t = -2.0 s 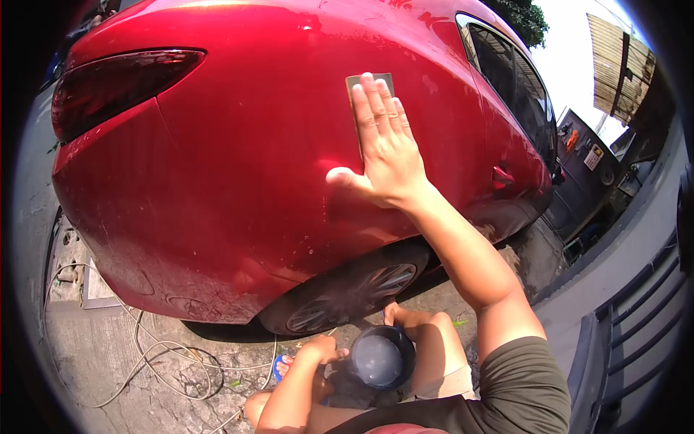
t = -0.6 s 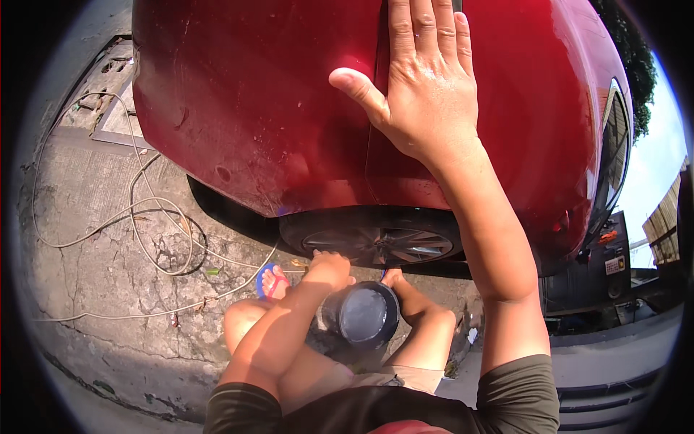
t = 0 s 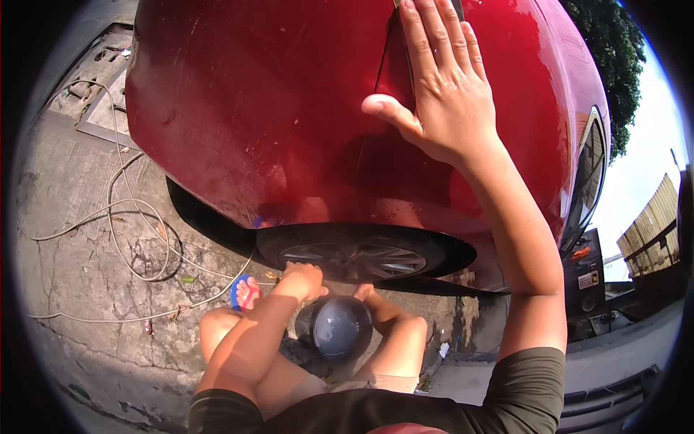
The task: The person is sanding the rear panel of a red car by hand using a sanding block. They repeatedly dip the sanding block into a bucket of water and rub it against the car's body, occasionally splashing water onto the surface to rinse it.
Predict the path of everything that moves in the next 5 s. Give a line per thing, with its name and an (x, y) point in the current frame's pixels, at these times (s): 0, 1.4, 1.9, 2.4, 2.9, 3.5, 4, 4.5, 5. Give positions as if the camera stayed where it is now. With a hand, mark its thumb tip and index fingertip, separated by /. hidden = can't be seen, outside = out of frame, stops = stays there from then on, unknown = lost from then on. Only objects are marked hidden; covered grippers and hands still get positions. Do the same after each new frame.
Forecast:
folded grey-green sandpaper pad: (428, 24) (378, 197) (399, 225) (375, 226) (387, 250) (403, 220) (392, 239) (382, 208) (384, 227)
left hand: (330, 297)/(316, 277) (324, 299)/(310, 278) (329, 295)/(317, 270) (327, 291)/(313, 274) (334, 286)/(324, 269) (354, 300)/(344, 282) (350, 300)/(341, 280) (353, 300)/(340, 281) (353, 290)/(348, 281)
right hand: (359, 99)/(401, 2) (370, 260)/(349, 200) (383, 256)/(373, 222) (364, 249)/(355, 222) (393, 267)/(398, 259) (400, 211)/(414, 214) (387, 235)/(400, 228) (385, 202)/(382, 195) (369, 212)/(381, 206)

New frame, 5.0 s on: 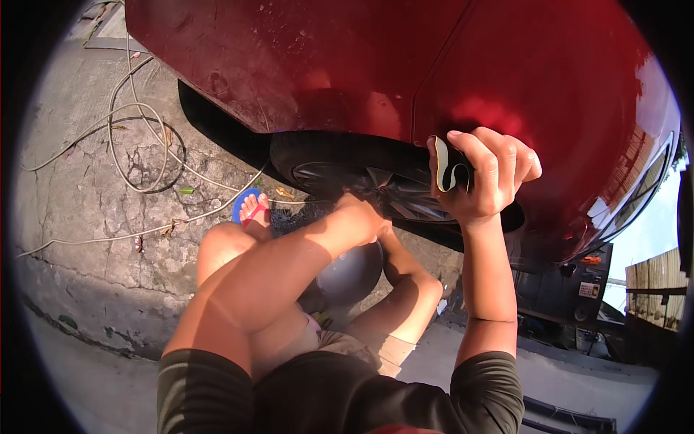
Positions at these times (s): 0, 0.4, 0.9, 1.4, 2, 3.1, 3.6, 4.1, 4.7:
folded grey-green sandpaper pad: (450, 165) (441, 143) (450, 135) (423, 160) (395, 235) (403, 199) (349, 244) (473, 149) (492, 183)
left hand: (376, 231)/(372, 218) (370, 253)/(361, 227) (376, 250)/(374, 220) (373, 250)/(374, 220) (357, 234)/(355, 203) (379, 143)/(407, 107) (318, 156)/(360, 143) (356, 250)/(347, 236) (357, 259)/(354, 238)
right hand: (434, 140)/(455, 136) (445, 146)/(449, 132) (453, 147)/(452, 124) (438, 163)/(433, 148) (387, 232)/(394, 234) (416, 204)/(415, 176) (359, 239)/(352, 227) (438, 156)/(473, 128) (467, 194)/(479, 163)

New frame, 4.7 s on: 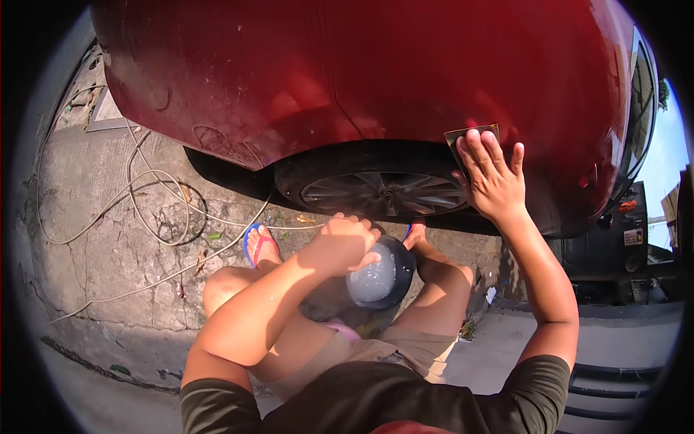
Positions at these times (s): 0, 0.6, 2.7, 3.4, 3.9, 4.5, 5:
folded grey-green sandpaper pad: (475, 153) (413, 122) (414, 1) outside outside (409, 11) (443, 25)
left hand: (373, 261)/(367, 242) (370, 253)/(363, 232) (371, 252)/(368, 229) (366, 235)/(357, 215) (368, 230)/(357, 213) (370, 222)/(352, 205) (365, 219)/(347, 206)
right hand: (456, 172)/(454, 138) (420, 161)/(386, 124) (388, 61)/outside (369, 29)/outside (358, 11)/outside (390, 79)/(374, 7) (422, 92)/(417, 22)

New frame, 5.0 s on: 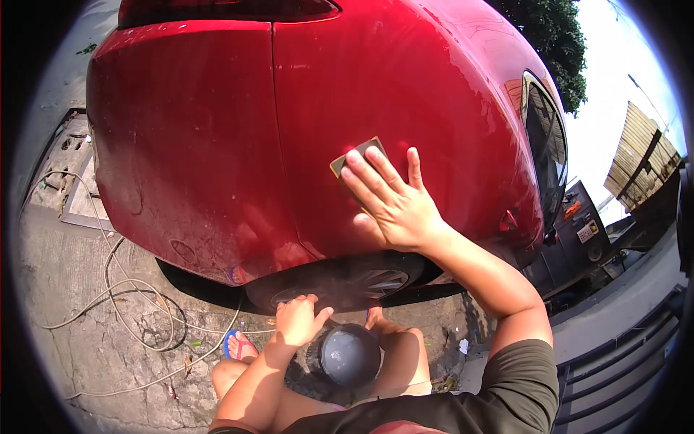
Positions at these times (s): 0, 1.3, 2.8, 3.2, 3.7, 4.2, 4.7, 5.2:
folded grey-green sandpaper pad: (363, 168) (361, 205) (340, 231) (341, 229) (321, 105) (335, 126) (316, 79) (308, 56)
left hand: (330, 312)/(314, 305) (343, 312)/(327, 303) (339, 310)/(323, 303) (340, 311)/(324, 303) (342, 311)/(326, 301) (342, 309)/(328, 300) (337, 308)/(322, 301) (338, 307)/(322, 296)
right hand: (355, 220)/(346, 170) (348, 254)/(339, 210) (355, 264)/(319, 241) (358, 265)/(319, 245) (319, 150)/(292, 103) (317, 171)/(310, 115) (306, 128)/(293, 61) (286, 98)/(281, 31)

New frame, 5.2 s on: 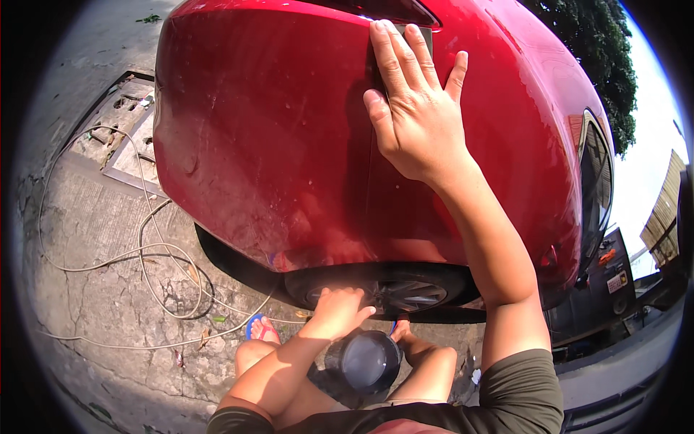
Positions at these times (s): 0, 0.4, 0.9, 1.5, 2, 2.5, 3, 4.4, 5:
folded grey-green sandpaper pad: (401, 60) (508, 98) (490, 82) (441, 185) (391, 354) (334, 356) (387, 319) (495, 96) (469, 202)
left hand: (374, 312)/(359, 298) (370, 313)/(357, 297) (366, 311)/(352, 295) (354, 289)/(351, 288) (451, 120)/(457, 54) (410, 220)/(413, 150) (354, 268)/(337, 236) (370, 328)/(363, 314) (366, 320)/(357, 309)
right hand: (373, 96)/(378, 30) (481, 112)/(505, 76) (440, 109)/(464, 62) (447, 190)/(465, 144) (404, 351)/(391, 339) (337, 357)/(336, 349) (391, 320)/(386, 304) (463, 97)/(493, 68) (436, 215)/(466, 182)

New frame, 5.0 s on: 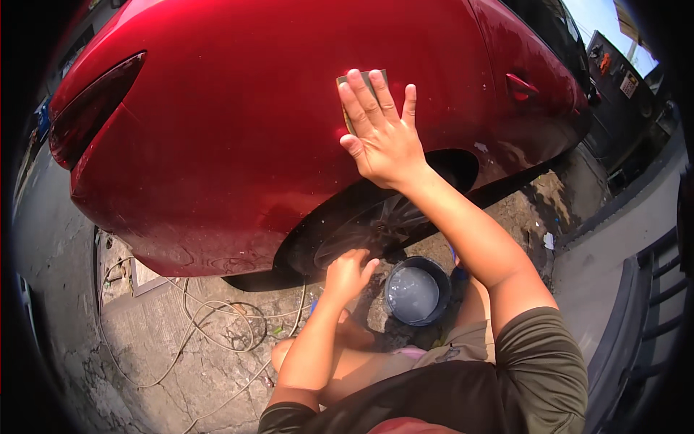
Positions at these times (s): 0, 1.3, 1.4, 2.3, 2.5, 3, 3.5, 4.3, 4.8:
folded grey-green sandpaper pad: (364, 101) (409, 273) (407, 284) (412, 285) (424, 295) (402, 312) (392, 322) (400, 295) (409, 290)
left hand: (377, 261)/(366, 255) (298, 195)/(305, 162) (286, 206)/(302, 182) (317, 378)/(313, 373) (267, 302)/(259, 297) (412, 272)/(411, 260) (414, 276)/(409, 266) (404, 272)/(401, 257) (405, 277)/(401, 263)
right hand: (342, 137)/(344, 88) (420, 264)/(409, 258) (412, 275)/(405, 269) (419, 282)/(427, 280) (432, 297)/(440, 288) (409, 292)/(405, 299) (393, 314)/(392, 313) (401, 310)/(406, 291) (412, 286)/(406, 293)

